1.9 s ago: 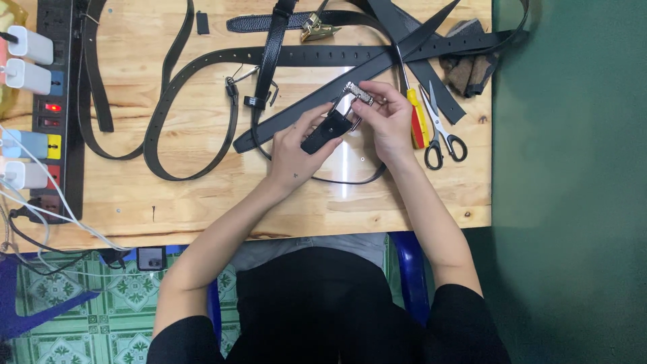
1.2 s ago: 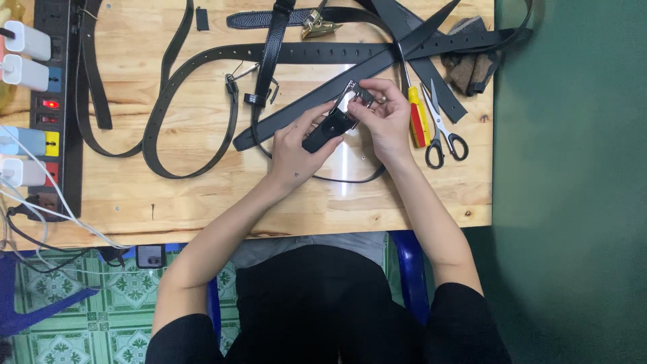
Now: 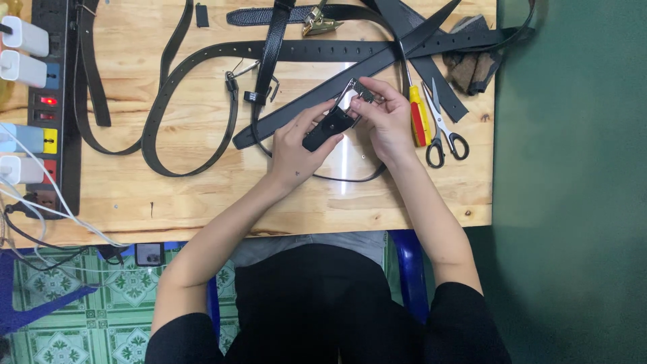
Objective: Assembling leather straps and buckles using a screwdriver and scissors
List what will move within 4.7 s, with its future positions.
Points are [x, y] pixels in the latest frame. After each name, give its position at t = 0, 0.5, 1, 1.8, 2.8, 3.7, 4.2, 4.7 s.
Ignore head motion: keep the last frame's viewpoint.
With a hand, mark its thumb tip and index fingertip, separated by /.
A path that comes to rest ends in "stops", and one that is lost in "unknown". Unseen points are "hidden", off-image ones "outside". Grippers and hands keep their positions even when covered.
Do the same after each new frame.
black leather belt with silver buckle: [331, 124] [333, 127] [334, 126] [301, 164] [306, 158] [287, 164] [286, 160] [300, 158]
left hand: [340, 132]/[333, 99] [341, 138]/[335, 105] [341, 141]/[339, 97] [329, 134]/[335, 99] [295, 172]/[300, 163] [103, 348]/outside outside outside/[88, 363]
right hand: [352, 104]/[362, 80] [359, 100]/[371, 77] [358, 99]/[371, 76] [361, 93]/[364, 73] [357, 95]/[384, 58] outside outside outside

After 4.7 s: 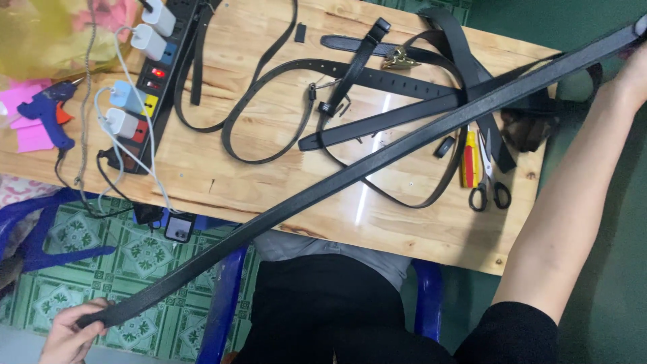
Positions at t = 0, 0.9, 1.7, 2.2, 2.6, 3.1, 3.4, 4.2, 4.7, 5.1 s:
black leather belt with silver buckle: [356, 172] [354, 178] [366, 174] [376, 173] [382, 170] [388, 179] [396, 184] [394, 184] [396, 187] [393, 190]
left hand: [101, 327]/[106, 316] [121, 132]/[159, 115] [401, 141]/[408, 106] [354, 145]/[373, 139] [348, 139]/[371, 133] [370, 160]/[385, 160] [377, 151]/[378, 166] [371, 134]/[365, 147] [318, 73]/[372, 81] [355, 110]/[366, 82]
right hand: [638, 15]/[626, 27] [496, 49]/[510, 33] [417, 130]/[417, 128] [464, 116]/[460, 105] [453, 126]/[461, 102] [438, 130]/[478, 117] [440, 129]/[477, 121] [452, 123]/[457, 116] [434, 131]/[434, 129] [428, 134]/[427, 133]

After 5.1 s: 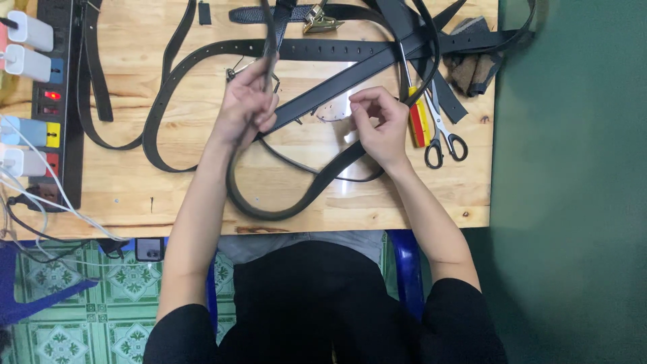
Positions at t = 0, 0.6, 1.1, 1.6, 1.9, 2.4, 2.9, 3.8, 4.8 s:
black leather belt with silver buckle: [334, 169] [333, 170] [334, 167] [343, 189] [345, 188] [344, 184] [349, 184] [343, 185] [345, 188]
black-handled scissors: [438, 123] [438, 123] [438, 123] [437, 125] [445, 135] [508, 150] [416, 95] [372, 103] [396, 90]
left hand: [267, 92]/[277, 56] [309, 138]/[313, 95] [308, 122]/[319, 85] [298, 108]/[306, 90] [313, 140]/[315, 108] [308, 147]/[325, 102] [316, 143]/[323, 114] [314, 148]/[325, 123] [312, 145]/[327, 112]
right hand: [354, 102]/[351, 100] [344, 113]/[347, 83] [361, 100]/[363, 81] [419, 171]/[444, 152] [429, 168]/[460, 151] [555, 175]/[588, 141] [434, 60]/[446, 38] [370, 89]/[379, 70] [414, 78]/[417, 74]

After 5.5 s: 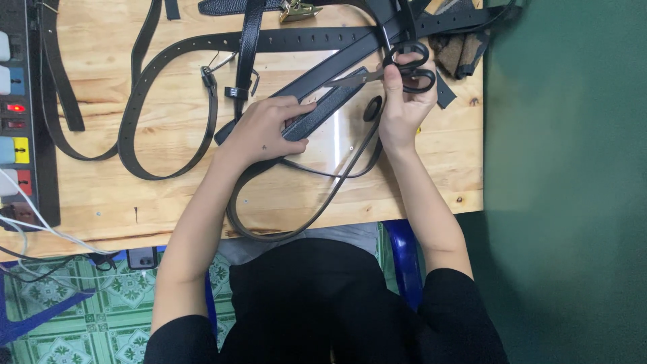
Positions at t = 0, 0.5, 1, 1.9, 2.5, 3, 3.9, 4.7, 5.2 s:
black-handled scissors: [376, 76] [377, 77] [367, 88] [357, 98] [341, 103] [339, 102] [340, 102] [325, 104] [490, 183]
right hand: [392, 66]/[401, 63] [390, 61]/[395, 59] [375, 67]/[383, 65] [352, 84]/[363, 77] [332, 88]/[339, 81] [335, 85]/[342, 81] [335, 88]/[343, 86] [312, 99]/[318, 87] [521, 155]/[504, 167]

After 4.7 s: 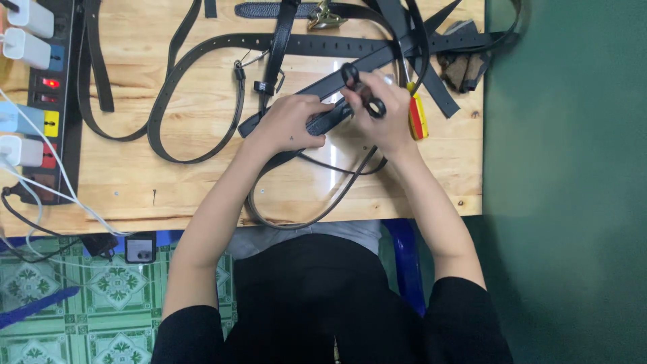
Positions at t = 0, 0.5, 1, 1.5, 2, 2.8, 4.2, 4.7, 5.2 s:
black leather belt with silver buckle: [348, 185] [353, 179] [357, 185] [354, 178] [358, 172] [356, 177] [357, 162] stops
black-handled scissors: [354, 97] [499, 172] [445, 158] [449, 144] [460, 133] [456, 146] [449, 151] stops
left hand: [318, 138]/[334, 107] [321, 138]/[333, 106] [329, 124]/[345, 88] [326, 103]/[337, 86] [322, 106]/[331, 97] [325, 107]/[331, 97] [323, 94]/[340, 90] [340, 122]/[343, 100] [342, 125]/[343, 94]
right hand: [345, 90]/[350, 81] [530, 140]/[513, 156] [421, 160]/[441, 152] [419, 148]/[424, 149] [425, 130]/[431, 139] [428, 168]/[435, 165] [371, 89]/[372, 77] [355, 98]/[373, 58] [354, 107]/[360, 79]

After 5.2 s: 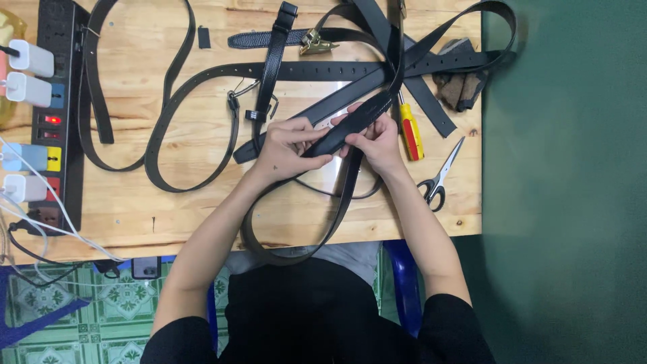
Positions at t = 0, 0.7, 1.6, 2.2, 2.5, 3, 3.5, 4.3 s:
left hand: [331, 156]/[331, 127] [327, 153]/[332, 130] [331, 152]/[329, 133] [332, 153]/[328, 129] [332, 150]/[327, 130] [328, 144]/[328, 132] [323, 139]/[328, 125] [325, 153]/[341, 150]
right hand: [343, 138]/[349, 109] [339, 134]/[348, 111] [330, 148]/[335, 105] [334, 141]/[336, 109] [334, 141]/[338, 110] [338, 129]/[337, 108] [340, 128]/[348, 116] [330, 159]/[325, 125]

